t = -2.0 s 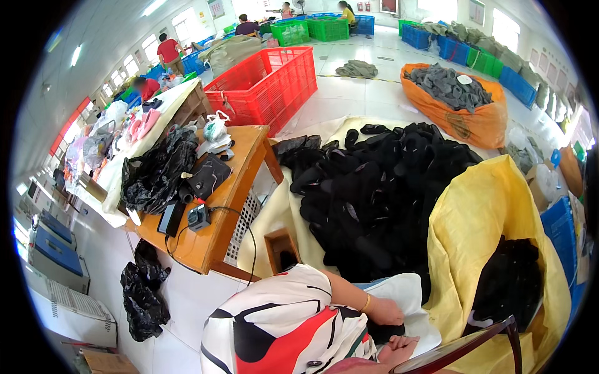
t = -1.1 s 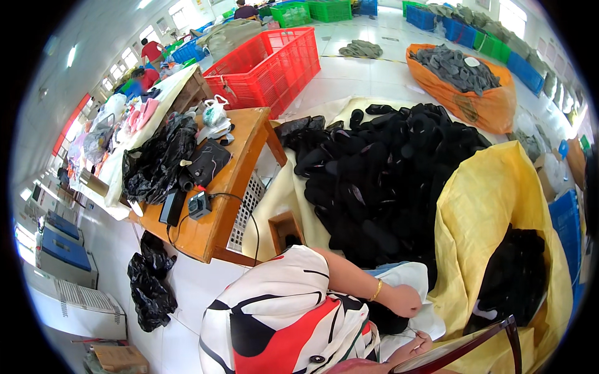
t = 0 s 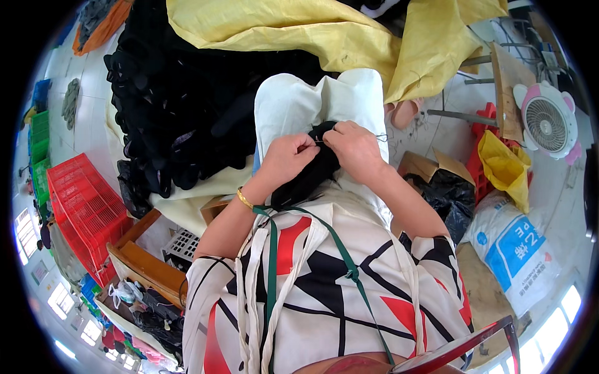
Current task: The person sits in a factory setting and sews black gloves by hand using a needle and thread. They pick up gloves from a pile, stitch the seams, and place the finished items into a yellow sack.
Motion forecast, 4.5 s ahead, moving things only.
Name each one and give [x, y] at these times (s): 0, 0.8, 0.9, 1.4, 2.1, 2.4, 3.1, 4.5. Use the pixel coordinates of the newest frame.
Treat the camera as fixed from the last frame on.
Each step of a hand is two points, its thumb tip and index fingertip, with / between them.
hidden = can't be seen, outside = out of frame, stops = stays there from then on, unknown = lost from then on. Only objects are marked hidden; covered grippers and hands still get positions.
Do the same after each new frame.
black fabric shoe: [314, 168] [315, 161] [315, 161] [318, 164] [323, 160] [317, 165] [325, 168] [328, 155]
sewing needle with black thread: [320, 141] [443, 142] [465, 156] hidden hidden hidden hidden hidden
left hand: [316, 150]/[311, 151] [307, 138]/[307, 142] [306, 137]/[305, 142] [326, 146]/[309, 147] [327, 137]/[320, 119] [324, 136]/[318, 127] [336, 151]/[327, 167] [338, 141]/[331, 154]
right hand: [332, 144]/[332, 140] [454, 139]/[453, 138] [475, 160]/[474, 159] [476, 164]/[473, 164] [496, 158]/[496, 154] [366, 148]/[367, 136] [341, 169]/[346, 170] [335, 159]/[337, 158]

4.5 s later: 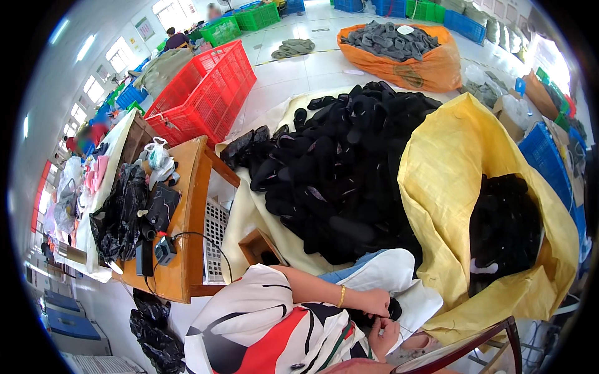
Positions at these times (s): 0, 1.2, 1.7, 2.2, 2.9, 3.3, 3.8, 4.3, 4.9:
black fabric shoe: [376, 315] [370, 311] [367, 312] [369, 312] [371, 315] [367, 312] stops
sewing needle with black thread: hidden [387, 303] [404, 307] outside outside [490, 369] [402, 313] hidden hidden
small scissors on green strap: hidden hidden hidden hidden hidden hidden hidden [341, 327] [371, 337]
left hand: [390, 315]/[378, 317] [384, 301]/[381, 301] [384, 304]/[381, 304] [383, 303]/[381, 303] [384, 308]/[382, 307] [386, 304]/[384, 302] [385, 300]/[381, 299] [387, 302]/[385, 301] [388, 301]/[386, 301]
right hand: [379, 321]/[381, 322] [388, 309]/[391, 308] [408, 307]/[408, 306] outside unknown

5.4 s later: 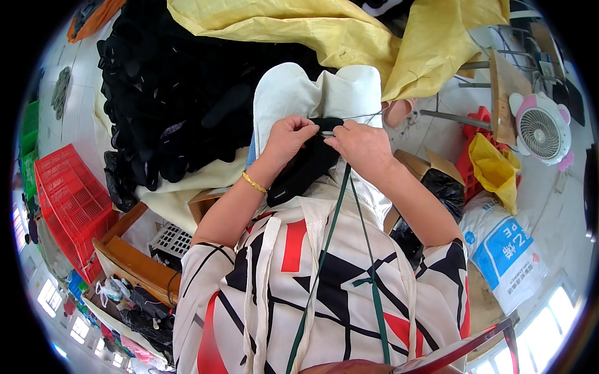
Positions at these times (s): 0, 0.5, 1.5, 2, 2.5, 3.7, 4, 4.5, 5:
black fabric shoe: [307, 163] [307, 162] [323, 140] [292, 146] [282, 145] hidden hidden hidden hidden
sewing needle with black thread: hidden hidden [456, 136] [334, 136] [322, 132] [377, 92] [377, 121] [342, 127] [329, 137]
small scissors on green strap: [330, 135] [323, 141] [326, 180] stops
small black bow: hidden hidden hidden hidden hidden hidden hidden [310, 117] [315, 139]
left hand: [316, 126]/[315, 128] [315, 126]/[314, 128] [318, 159]/[308, 155] [310, 163]/[293, 164] [312, 164]/[302, 156] [296, 136]/[296, 127] [320, 132]/[318, 127] [304, 118]/[299, 117] [318, 148]/[319, 142]
right hand: [330, 143]/[343, 141] [326, 152]/[339, 148] [462, 132]/[461, 125] [329, 143]/[338, 142] [321, 135]/[329, 136] [380, 89]/[371, 96] [375, 122]/[372, 122] [342, 133]/[340, 128] [335, 140]/[334, 134]

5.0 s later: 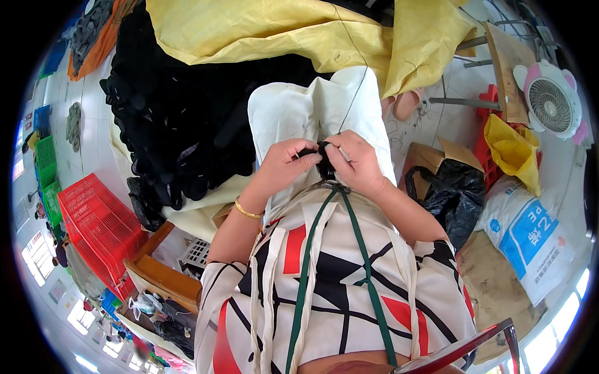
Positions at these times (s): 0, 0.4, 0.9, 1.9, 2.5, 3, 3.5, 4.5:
sewing needle with black thread: [324, 147] [345, 143] [322, 170] [324, 183] [313, 176] [364, 171] hidden hidden
small black bow: [312, 151] [305, 167] [305, 175] [319, 191] [306, 180] [310, 170] [315, 168] [325, 164]
left hand: [316, 158]/[317, 152] [306, 169]/[309, 157] [304, 174]/[309, 166] [317, 193]/[318, 185] [316, 185]/[313, 177] [310, 175]/[308, 167] [313, 174]/[310, 170] [325, 170]/[323, 165]
right hand: [330, 150]/[329, 143] [341, 150]/[337, 141] [335, 173]/[327, 169] [328, 186]/[320, 177] [321, 182]/[318, 174] [374, 157]/[367, 158] [516, 144]/[516, 144] [337, 170]/[334, 158]

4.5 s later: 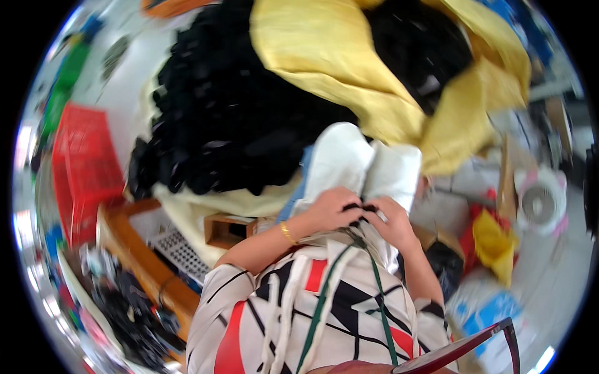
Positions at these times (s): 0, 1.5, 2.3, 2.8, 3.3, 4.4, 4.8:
black fabric shoe: hidden [359, 101] [323, 184] [319, 185] [323, 185] [330, 185] [330, 184]
small black bow: [360, 208] [406, 177] [361, 137] [340, 194] hidden hidden hidden
left hand: [359, 213]/[357, 208] [358, 114]/[343, 112] [357, 186]/[359, 194] [336, 172]/[343, 176] [327, 171]/[324, 173] [338, 184]/[340, 175] [337, 183]/[338, 177]
right hand: [368, 216]/[370, 205] [412, 185]/[411, 182] [371, 147]/[368, 142] [331, 189]/[332, 187] [461, 177]/[457, 174] [350, 198]/[348, 194] [350, 196]/[347, 194]

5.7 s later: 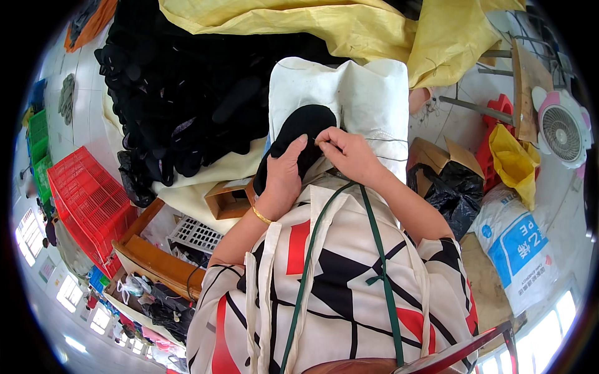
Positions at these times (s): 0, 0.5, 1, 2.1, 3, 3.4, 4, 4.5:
black fabric shoe: [297, 142] [297, 142] [291, 142] [331, 113] [339, 134] [345, 135] [341, 132] [341, 132]
sewing needle with black thread: [315, 141] [314, 139] [303, 130] [521, 172] [494, 171] [488, 169] [344, 164] [340, 164]
left hand: [306, 139]/[307, 128] [304, 136]/[308, 130] [311, 140]/[313, 131] [342, 148]/[327, 135] [344, 163]/[333, 158] [343, 160]/[336, 149] [327, 153]/[333, 163] [327, 155]/[332, 163]
right hand: [324, 146]/[322, 143] [323, 146]/[322, 141] [316, 133]/[319, 128] [533, 179]/[528, 180] [502, 170]/[497, 172] [491, 169]/[492, 169] [353, 175]/[350, 169] [350, 174]/[346, 169]

